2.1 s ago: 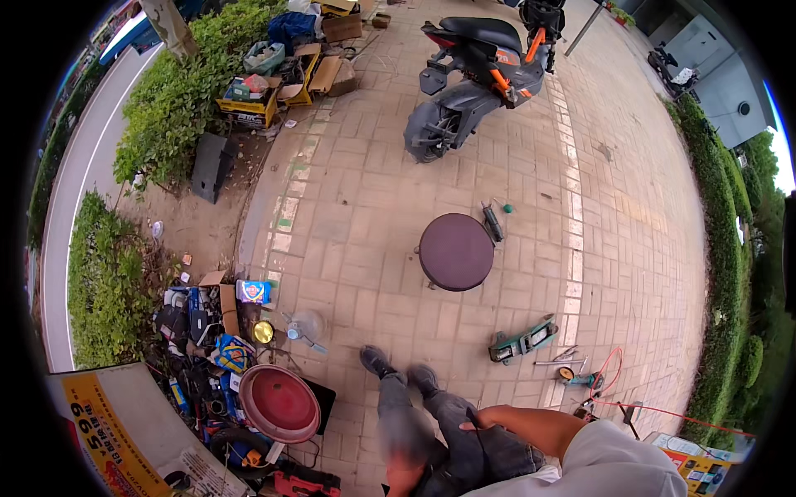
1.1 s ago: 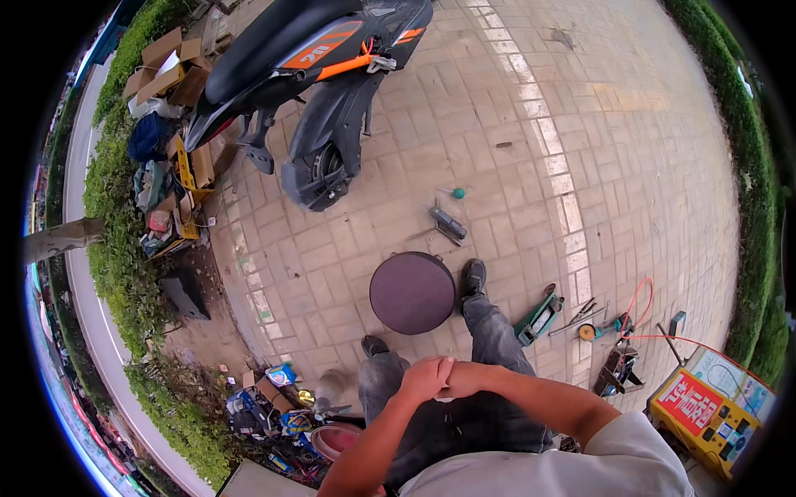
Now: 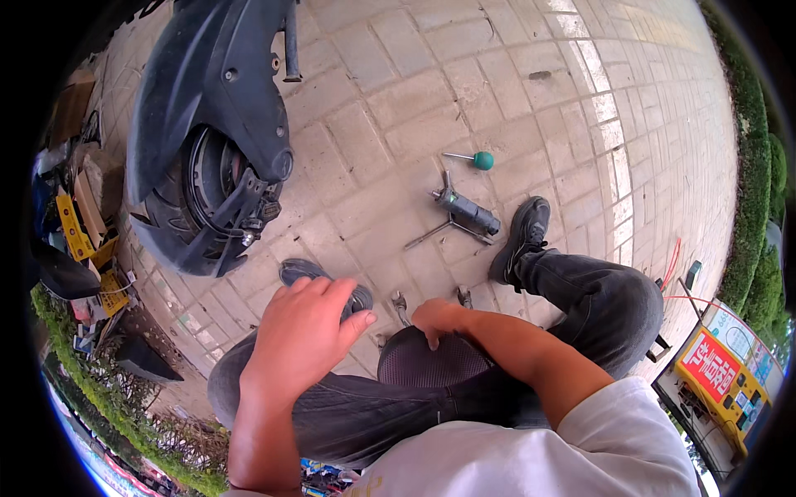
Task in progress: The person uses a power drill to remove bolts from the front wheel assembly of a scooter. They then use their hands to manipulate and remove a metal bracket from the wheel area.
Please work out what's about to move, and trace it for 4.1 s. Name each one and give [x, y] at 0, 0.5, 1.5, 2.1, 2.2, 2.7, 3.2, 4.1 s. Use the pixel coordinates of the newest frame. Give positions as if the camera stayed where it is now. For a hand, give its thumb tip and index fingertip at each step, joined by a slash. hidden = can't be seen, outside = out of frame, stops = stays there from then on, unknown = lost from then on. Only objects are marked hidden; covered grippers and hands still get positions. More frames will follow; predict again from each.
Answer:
round maroon stool: [429, 360] [416, 340] stops
black power drill with pink tip: [469, 211] [469, 211] [463, 192] [462, 198] stops
black mudguard bracket: [230, 211] [230, 211] [230, 211] [240, 196] [239, 192] [242, 187] stops
left hand: [366, 322]/[349, 289] [391, 369]/[363, 330] [228, 301]/[240, 293] [200, 240]/[191, 230] [205, 241]/[196, 228] [202, 240]/[200, 207] [197, 243]/[204, 211] [198, 242]/[211, 208]
right hand: [438, 351]/[429, 334] [428, 264]/[436, 249] [448, 210]/[443, 190] [282, 218]/[274, 184] [277, 223]/[269, 184] [276, 227]/[265, 191] [280, 224]/[269, 187] [259, 202]/[249, 185]

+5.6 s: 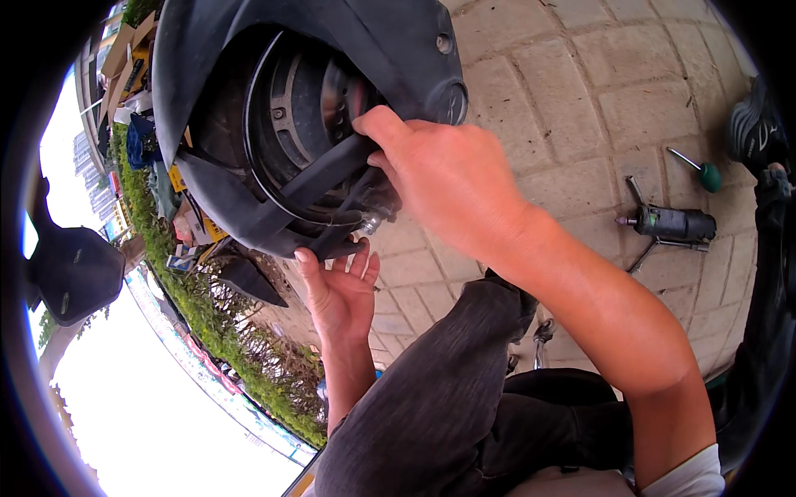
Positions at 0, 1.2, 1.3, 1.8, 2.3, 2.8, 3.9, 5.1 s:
black mudguard bracket: [326, 171] [374, 152] [375, 151] [377, 151] [373, 152] [370, 146] [373, 148] [378, 148]
left hand: [291, 255]/[333, 233] [345, 160]/[362, 112] [344, 160]/[362, 112] [350, 154]/[367, 113] [347, 153]/[366, 110] [336, 158]/[361, 105] [332, 162]/[360, 102] [340, 159]/[365, 112]
right hand: [380, 160]/[380, 134] [418, 222]/[419, 164] [415, 217]/[416, 159] [412, 208]/[405, 158] [406, 210]/[400, 156] [407, 206]/[400, 156] [417, 213]/[414, 179] [442, 199]/[432, 170]

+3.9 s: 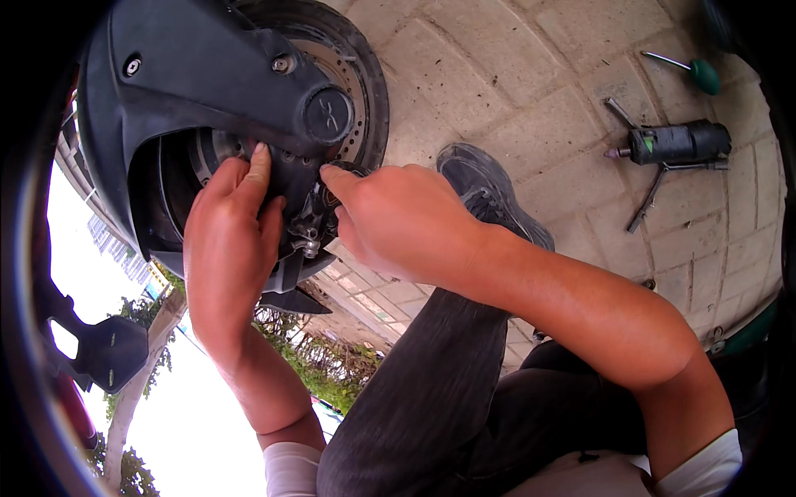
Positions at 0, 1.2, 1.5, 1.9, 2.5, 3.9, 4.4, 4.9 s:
black power drill with pink tip: [677, 143] [677, 143] [677, 143] [677, 143] [671, 142] [450, 292] [452, 296] [448, 290]
left hand: [264, 204]/[262, 144] [267, 200]/[269, 151] [261, 198]/[264, 152] [266, 185]/[271, 148] [260, 182]/[266, 149] [269, 204]/[271, 155] stops
right hand: [357, 220]/[350, 186] [375, 199]/[364, 170] [440, 211]/[429, 184] [645, 174]/[653, 169] [677, 170]/[669, 126] [392, 248]/[405, 264] [389, 263]/[406, 257] [383, 256]/[402, 257]

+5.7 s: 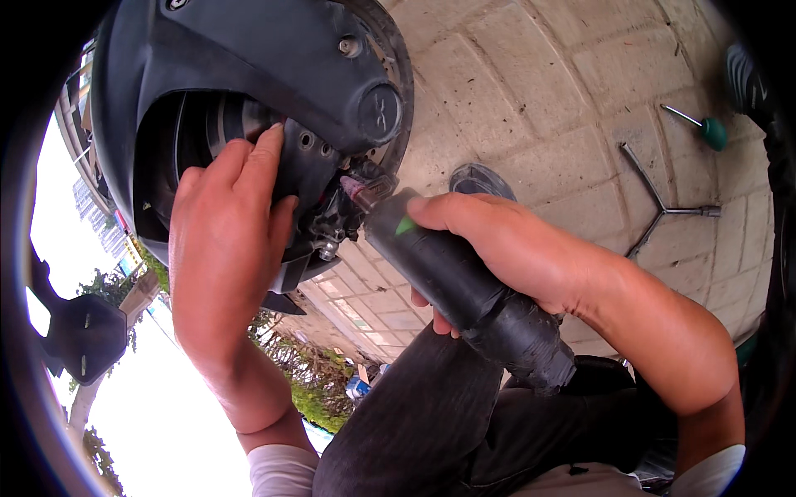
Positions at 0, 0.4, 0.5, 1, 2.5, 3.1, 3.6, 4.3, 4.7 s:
black power drill with pink tip: [468, 291] [469, 296] [466, 292] [451, 283] [457, 270] [456, 270] [458, 267] [465, 262] [468, 257]
right hand: [415, 199]/[411, 261] [388, 224]/[415, 257] [385, 230]/[414, 253] [368, 229]/[390, 256] [366, 230]/[401, 224] [366, 230]/[402, 221] [381, 231]/[411, 222] [377, 234]/[422, 205] [383, 231]/[421, 202]

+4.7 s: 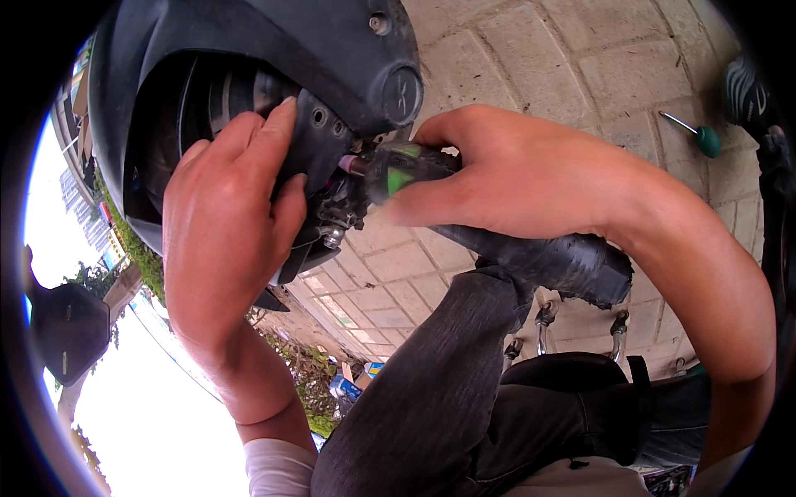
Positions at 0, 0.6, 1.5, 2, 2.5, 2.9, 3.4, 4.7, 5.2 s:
black power drill with pink tip: [498, 244] [492, 258] [489, 271] [479, 269] [476, 270] [476, 271] [475, 269] [466, 275] [467, 274]
left hand: [279, 182]/[292, 108] [275, 185]/[287, 107] [372, 275]/[289, 99] [373, 265]/[290, 99] stops
right hand: [403, 215]/[435, 190] [390, 221]/[430, 208] [404, 233]/[444, 234] [386, 226]/[429, 238] [387, 226]/[422, 233] [385, 227]/[418, 234] [385, 226]/[418, 230] [393, 233]/[407, 256] [378, 225]/[409, 235]

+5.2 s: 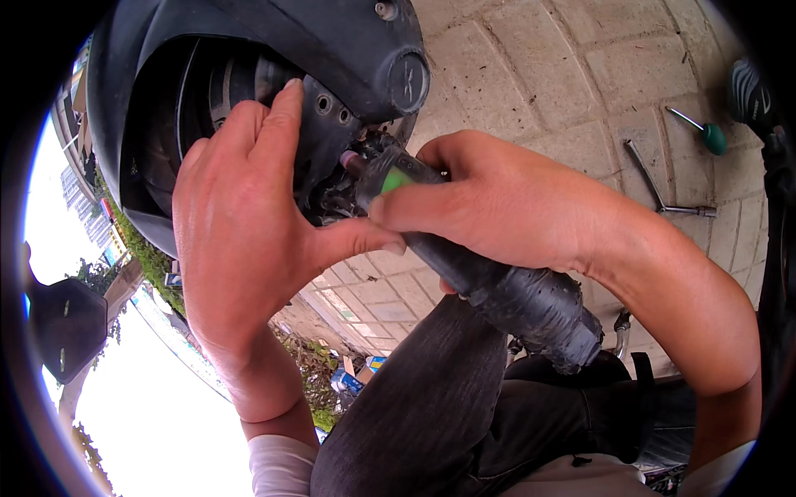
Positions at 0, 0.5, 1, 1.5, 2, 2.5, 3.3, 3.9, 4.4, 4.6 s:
left hand: [376, 257]/[287, 90] [376, 255]/[287, 93] [380, 251]/[290, 91] [377, 253]/[288, 91] [376, 258]/[290, 91] [378, 262]/[293, 90] [376, 264]/[294, 86] [371, 269]/[295, 87] stops
right hand: [383, 215]/[415, 226] [399, 211]/[417, 235] [404, 215]/[415, 236] [382, 217]/[413, 224] [379, 219]/[411, 226] [381, 223]/[409, 225] [381, 226]/[407, 226] [381, 231]/[408, 232] stops

